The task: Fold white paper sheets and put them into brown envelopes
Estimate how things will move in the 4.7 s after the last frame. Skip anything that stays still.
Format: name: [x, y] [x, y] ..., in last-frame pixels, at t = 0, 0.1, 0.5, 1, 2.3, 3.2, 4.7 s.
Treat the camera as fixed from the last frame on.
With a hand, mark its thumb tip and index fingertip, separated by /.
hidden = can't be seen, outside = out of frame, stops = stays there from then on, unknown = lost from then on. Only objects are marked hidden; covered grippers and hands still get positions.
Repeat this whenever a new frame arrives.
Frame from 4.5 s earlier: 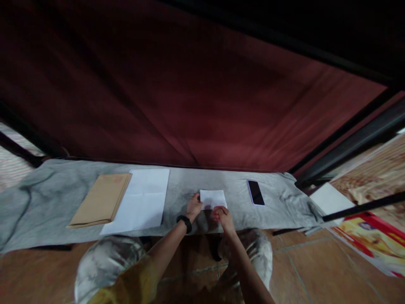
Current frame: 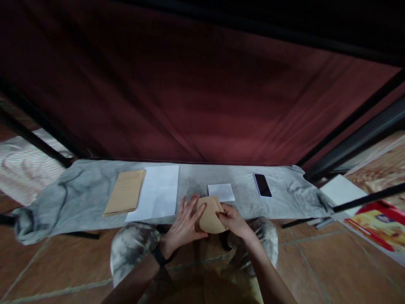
brown envelope: [208, 215] [208, 217] [207, 215] [209, 214] [210, 212] [207, 212] [195, 203]
left hand: [204, 234]/[206, 205] [207, 238]/[206, 208] [206, 228]/[207, 207] [207, 225]/[206, 202] [206, 225]/[220, 208] [206, 225]/[218, 202] [193, 217]/[200, 193]
right hand: [214, 215]/[209, 213] [215, 217]/[210, 217] [224, 218]/[220, 220] [227, 214]/[220, 211] [219, 222]/[214, 218] [231, 212]/[228, 209] [217, 203]/[213, 198]

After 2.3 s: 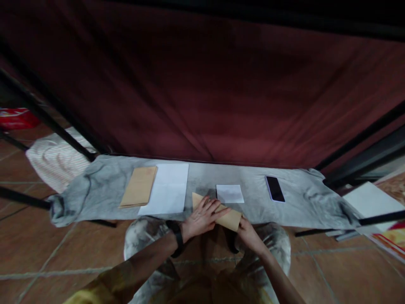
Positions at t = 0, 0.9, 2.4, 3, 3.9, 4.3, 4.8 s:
brown envelope: [218, 212] [215, 211] [203, 202] [203, 199] [198, 199] stops
left hand: [214, 225]/[229, 209] [214, 224]/[226, 203] [201, 215]/[209, 192] [201, 212]/[207, 189] [196, 211]/[202, 189] stops
right hand: [227, 223]/[222, 219] [240, 214]/[237, 211] [225, 203]/[221, 198] [236, 194]/[242, 190] [245, 199]/[242, 201] [241, 197]/[239, 199] [239, 201]/[238, 204]

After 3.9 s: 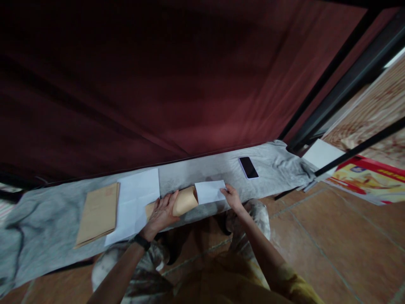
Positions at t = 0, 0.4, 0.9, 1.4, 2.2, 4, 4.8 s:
folded white paper: [211, 192] [207, 191] [206, 193] [202, 196] [201, 194] hidden hidden
brown envelope: [175, 203] [176, 205] [176, 204] [177, 206] [182, 205] [202, 184] [197, 186]
left hand: [176, 217]/[177, 192] [176, 217]/[178, 193] [177, 218]/[178, 193] [179, 219]/[180, 193] [183, 217]/[185, 192] [205, 201]/[201, 200] [192, 204]/[189, 198]
right hand: [221, 188]/[220, 191] [218, 188]/[217, 190] [217, 192]/[217, 195] [211, 196]/[207, 196] [204, 202]/[201, 202] [206, 197]/[207, 198] [208, 206]/[204, 203]

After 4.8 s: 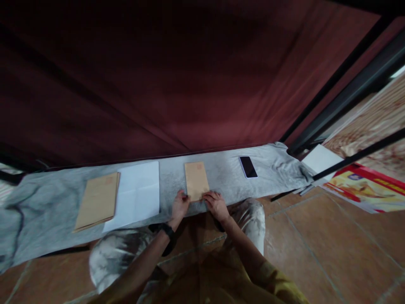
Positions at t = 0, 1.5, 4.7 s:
left hand: [191, 198]/[188, 192] [192, 211]/[197, 201] unknown
right hand: [206, 201]/[202, 198] [197, 209]/[196, 197] [198, 209]/[197, 197]

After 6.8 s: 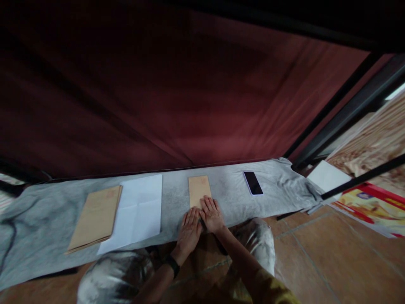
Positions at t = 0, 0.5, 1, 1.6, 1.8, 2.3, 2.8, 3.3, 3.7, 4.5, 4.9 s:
left hand: [198, 223]/[200, 210] [207, 195]/[203, 185] [201, 194]/[197, 184] [203, 229]/[202, 213] [203, 229]/[202, 213] [203, 229]/[203, 213] [203, 229]/[203, 213] [201, 229]/[202, 214] [200, 230]/[200, 214] [194, 213]/[193, 208] [205, 212]/[202, 207]
right hand: [202, 211]/[201, 200] [200, 213]/[201, 202] [200, 212]/[201, 200] [202, 207]/[201, 198] [202, 198]/[202, 190] [201, 201]/[203, 191] [204, 195]/[205, 188] [201, 214]/[202, 203] [204, 227]/[205, 213] [206, 225]/[208, 212] [210, 217]/[205, 208]

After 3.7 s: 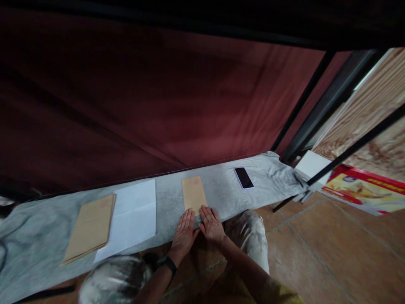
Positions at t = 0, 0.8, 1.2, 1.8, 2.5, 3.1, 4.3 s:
left hand: [196, 229]/[194, 213] [189, 213]/[188, 208] [198, 209]/[195, 206] [201, 216]/[200, 217] [197, 213]/[192, 212] [196, 221]/[198, 213] [201, 226]/[204, 213]
right hand: [199, 225]/[199, 211] [200, 223]/[201, 210] [204, 214]/[198, 206] unknown

